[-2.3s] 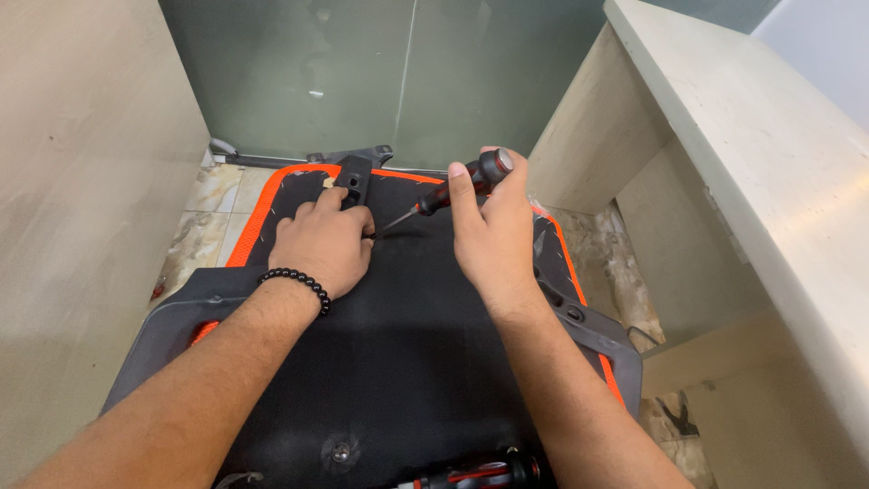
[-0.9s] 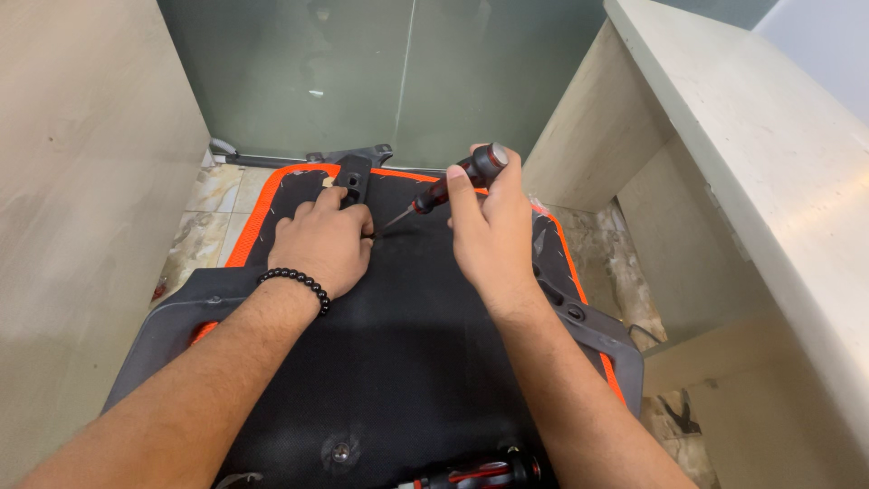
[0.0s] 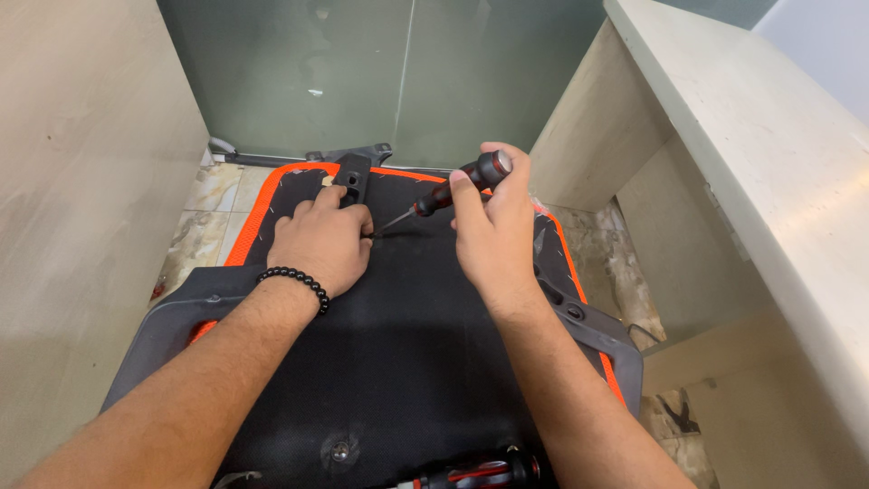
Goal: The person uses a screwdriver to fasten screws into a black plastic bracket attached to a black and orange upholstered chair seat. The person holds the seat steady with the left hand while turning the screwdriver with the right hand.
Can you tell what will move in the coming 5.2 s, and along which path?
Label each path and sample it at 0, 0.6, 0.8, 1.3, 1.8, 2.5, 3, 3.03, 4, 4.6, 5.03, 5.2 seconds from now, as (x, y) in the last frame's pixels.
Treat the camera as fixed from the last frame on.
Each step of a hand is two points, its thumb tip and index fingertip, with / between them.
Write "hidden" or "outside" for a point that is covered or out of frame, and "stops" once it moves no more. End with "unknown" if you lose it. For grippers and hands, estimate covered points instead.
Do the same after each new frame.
black and red screwdriver: (441, 196) (435, 195) (441, 195) (441, 194) (438, 194) (437, 199) (439, 195) (439, 195) (436, 204) (426, 209) (433, 205) (432, 206)
left hand: (366, 247)/(365, 234) (365, 248)/(368, 235) (365, 246)/(368, 234) (366, 246)/(365, 234) (365, 247)/(366, 235) (366, 250)/(367, 235) (365, 247)/(368, 235) (365, 247)/(368, 235) (370, 248)/(353, 216) (364, 248)/(333, 235) (355, 239)/(356, 211) (359, 242)/(367, 227)
right hand: (460, 177)/(486, 151) (454, 176)/(480, 147) (455, 171)/(488, 151) (465, 179)/(480, 147) (471, 186)/(478, 143) (453, 173)/(485, 154) (463, 176)/(477, 150) (465, 176)/(476, 149) (453, 179)/(477, 164) (438, 188)/(462, 170) (449, 182)/(468, 166) (458, 194)/(470, 156)

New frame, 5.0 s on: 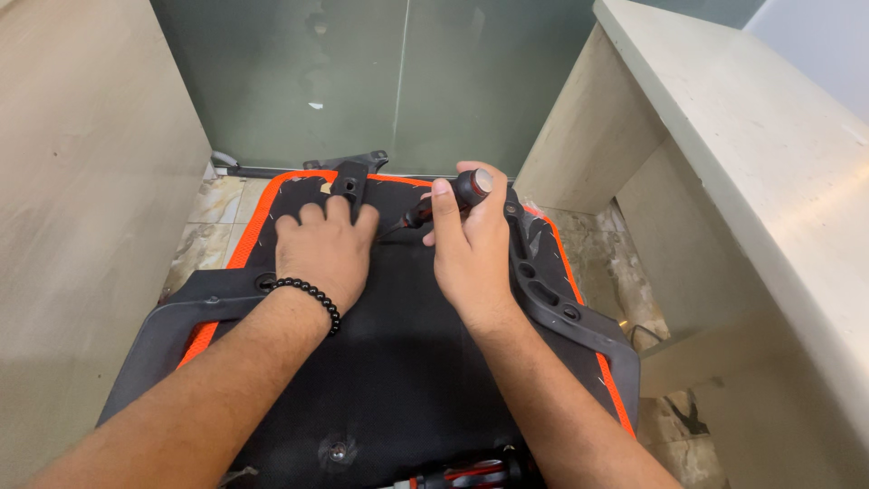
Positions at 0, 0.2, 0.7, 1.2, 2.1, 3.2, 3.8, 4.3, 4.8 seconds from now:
left hand: (352, 245)/(353, 218) (357, 248)/(364, 233) (364, 256)/(360, 239) (365, 258)/(357, 243) (363, 263)/(364, 236) stops
right hand: (441, 186)/(460, 170) (450, 197)/(462, 160) (451, 186)/(471, 152) (459, 191)/(473, 148) (457, 181)/(470, 150) (451, 193)/(467, 161) (441, 177)/(467, 164) stops

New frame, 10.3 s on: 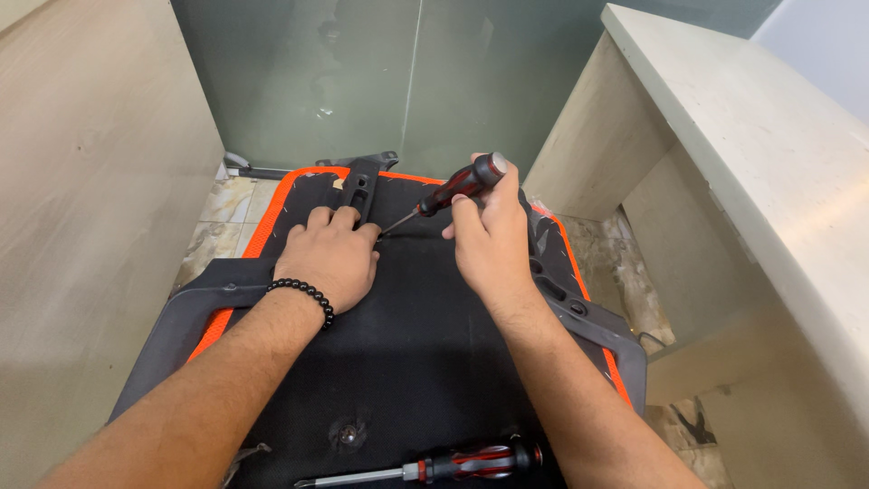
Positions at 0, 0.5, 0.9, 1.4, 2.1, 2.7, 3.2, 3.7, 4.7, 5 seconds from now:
right hand: (461, 193)/(478, 160) (456, 197)/(476, 164) (449, 188)/(474, 166) (454, 196)/(477, 158) (447, 196)/(481, 158) (447, 194)/(480, 162) (455, 199)/(480, 155) (464, 182)/(486, 139) (434, 169)/(475, 171) (451, 178)/(468, 152)

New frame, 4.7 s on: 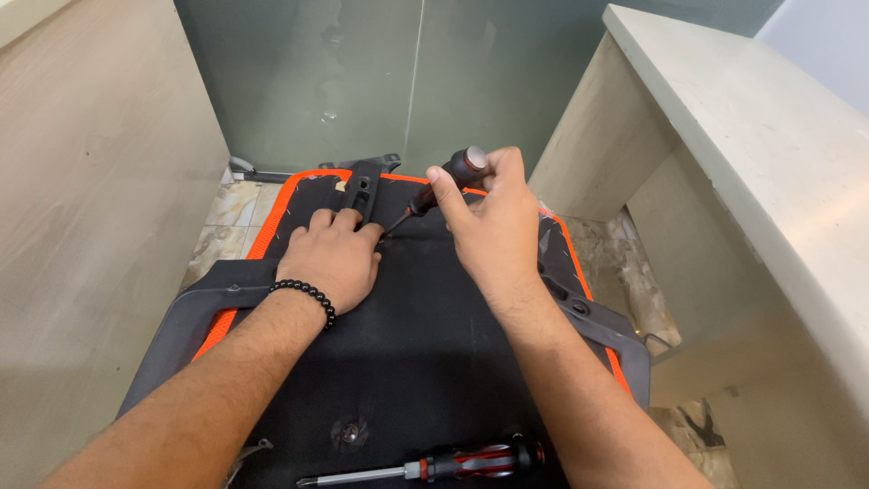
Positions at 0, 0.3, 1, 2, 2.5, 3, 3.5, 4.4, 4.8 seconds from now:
black and red screwdriver: (429, 196) (436, 197) (434, 200) (494, 204) (544, 228) stops
left hand: (376, 256)/(374, 233) (376, 256)/(374, 232) (376, 256)/(373, 235) (371, 256)/(375, 233) (371, 259)/(375, 235) (369, 261)/(373, 234) (372, 260)/(375, 232) (379, 263)/(386, 245) (440, 283)/(444, 260)
right hand: (434, 170)/(475, 171) (452, 178)/(468, 153) (446, 182)/(465, 162) (506, 184)/(538, 162) (558, 205)/(592, 192) (566, 212)/(604, 192) (553, 211)/(593, 191) (562, 217)/(591, 197) (559, 220)/(589, 195)

